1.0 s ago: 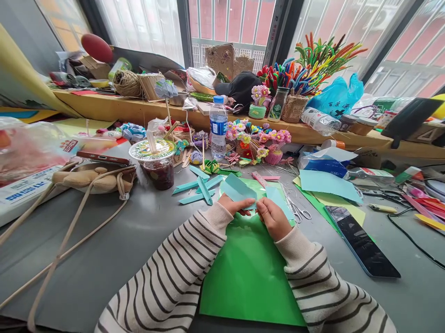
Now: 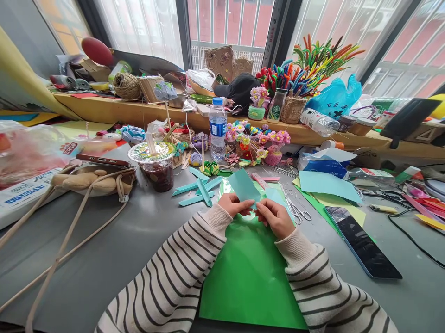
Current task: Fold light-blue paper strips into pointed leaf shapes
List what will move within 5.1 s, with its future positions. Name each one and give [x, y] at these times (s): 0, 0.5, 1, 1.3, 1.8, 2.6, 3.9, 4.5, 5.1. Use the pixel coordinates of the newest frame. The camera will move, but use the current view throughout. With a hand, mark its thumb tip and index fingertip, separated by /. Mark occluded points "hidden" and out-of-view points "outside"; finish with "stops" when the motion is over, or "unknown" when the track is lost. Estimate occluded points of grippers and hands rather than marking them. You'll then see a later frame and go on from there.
light-blue paper strip: [244, 187] [250, 191] [254, 210] [254, 216] [256, 220] [254, 222] [250, 224] [252, 225] [250, 230]
right hand: [258, 204]/[259, 214] [259, 203]/[264, 213] [258, 204]/[261, 210] [261, 201]/[262, 202] [261, 204]/[261, 200] [262, 209]/[255, 205] [259, 212]/[251, 208] [261, 208]/[257, 205] [254, 209]/[258, 217]

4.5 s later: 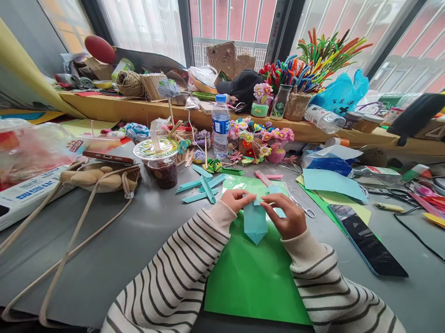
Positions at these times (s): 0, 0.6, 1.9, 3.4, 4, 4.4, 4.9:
light-blue paper strip: [255, 222] [254, 227] [250, 228] [253, 223] [252, 222] [269, 181] [252, 187]
left hand: [257, 196]/[254, 201] [259, 201]/[255, 206] [261, 200]/[254, 205] [265, 207]/[262, 206] [266, 212]/[263, 210] [249, 182]/[258, 192] [260, 196]/[254, 199]
right hand: [265, 205]/[260, 202] [258, 206]/[262, 214] [258, 206]/[263, 216] [261, 200]/[271, 214] [265, 201]/[268, 209] [277, 191]/[279, 196] [263, 200]/[265, 209]

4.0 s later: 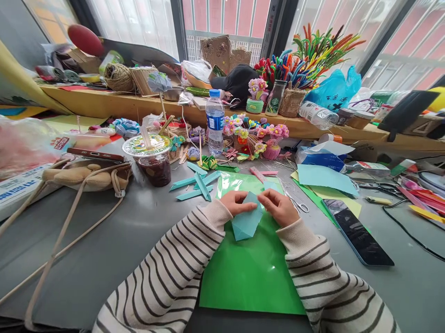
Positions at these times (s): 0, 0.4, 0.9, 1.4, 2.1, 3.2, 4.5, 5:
light-blue paper strip: [247, 218] [263, 178] [246, 184] [248, 181] [253, 181] [255, 182] [254, 183] [259, 188]
left hand: [261, 208]/[258, 206] [243, 179]/[253, 189] [254, 192]/[249, 196] [251, 190]/[247, 194] [253, 196]/[249, 190] [256, 202]/[246, 182] [257, 203]/[244, 182] [259, 210]/[248, 185]
right hand: [259, 197]/[263, 205] [271, 187]/[274, 192] [257, 196]/[260, 206] [258, 197]/[258, 201] [259, 199]/[254, 197] [257, 198]/[257, 199] [257, 196]/[261, 204] [255, 198]/[258, 206]

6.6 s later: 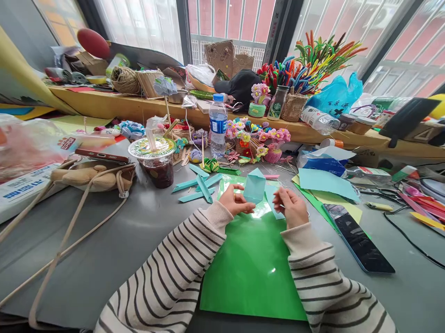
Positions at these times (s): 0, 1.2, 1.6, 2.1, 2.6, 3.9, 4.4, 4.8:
light-blue paper strip: [254, 187] [263, 188] [263, 188] [259, 187] [255, 185] [256, 200] stops
left hand: [257, 207]/[243, 192] [260, 208]/[245, 195] [260, 207]/[245, 194] [258, 206]/[243, 193] [257, 204]/[241, 193] [253, 193]/[252, 195] stops
right hand: [278, 188]/[274, 195] [257, 199]/[261, 209] [260, 196]/[262, 204] [259, 199]/[263, 208] [260, 198]/[261, 205] [266, 198]/[262, 192] [265, 199]/[261, 194] [264, 199]/[259, 196]

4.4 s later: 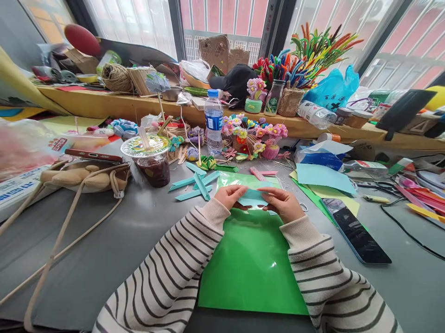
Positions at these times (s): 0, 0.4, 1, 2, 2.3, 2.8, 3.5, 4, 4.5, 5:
right hand: [263, 195]/[259, 190] [262, 195]/[257, 192] [262, 193]/[258, 194] [258, 197]/[256, 195] [258, 198]/[256, 197] [257, 198]/[256, 197] [260, 193]/[260, 197] [259, 196]/[258, 198] stops

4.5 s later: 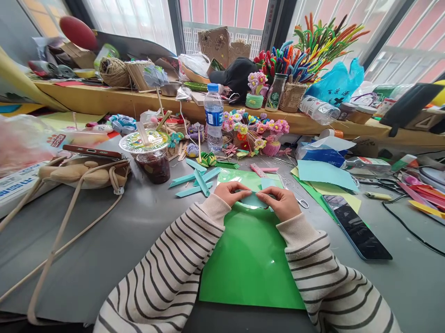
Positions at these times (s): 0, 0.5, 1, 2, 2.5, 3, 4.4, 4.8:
light-blue paper strip: [253, 199] [252, 199] [253, 201] [252, 194] [252, 191] [248, 197] [249, 205] [245, 188]
left hand: [252, 193]/[251, 192] [251, 192]/[251, 193] [252, 193]/[249, 193] [248, 185]/[244, 188] [246, 182]/[245, 186] [251, 189]/[245, 190] [256, 198]/[251, 204] [250, 188]/[246, 186]
right hand: [258, 195]/[257, 198] [257, 194]/[257, 196] [257, 195]/[255, 196] [260, 191]/[260, 194] [263, 188]/[260, 193] [253, 198]/[254, 203] [258, 190]/[258, 197] [252, 198]/[253, 188]

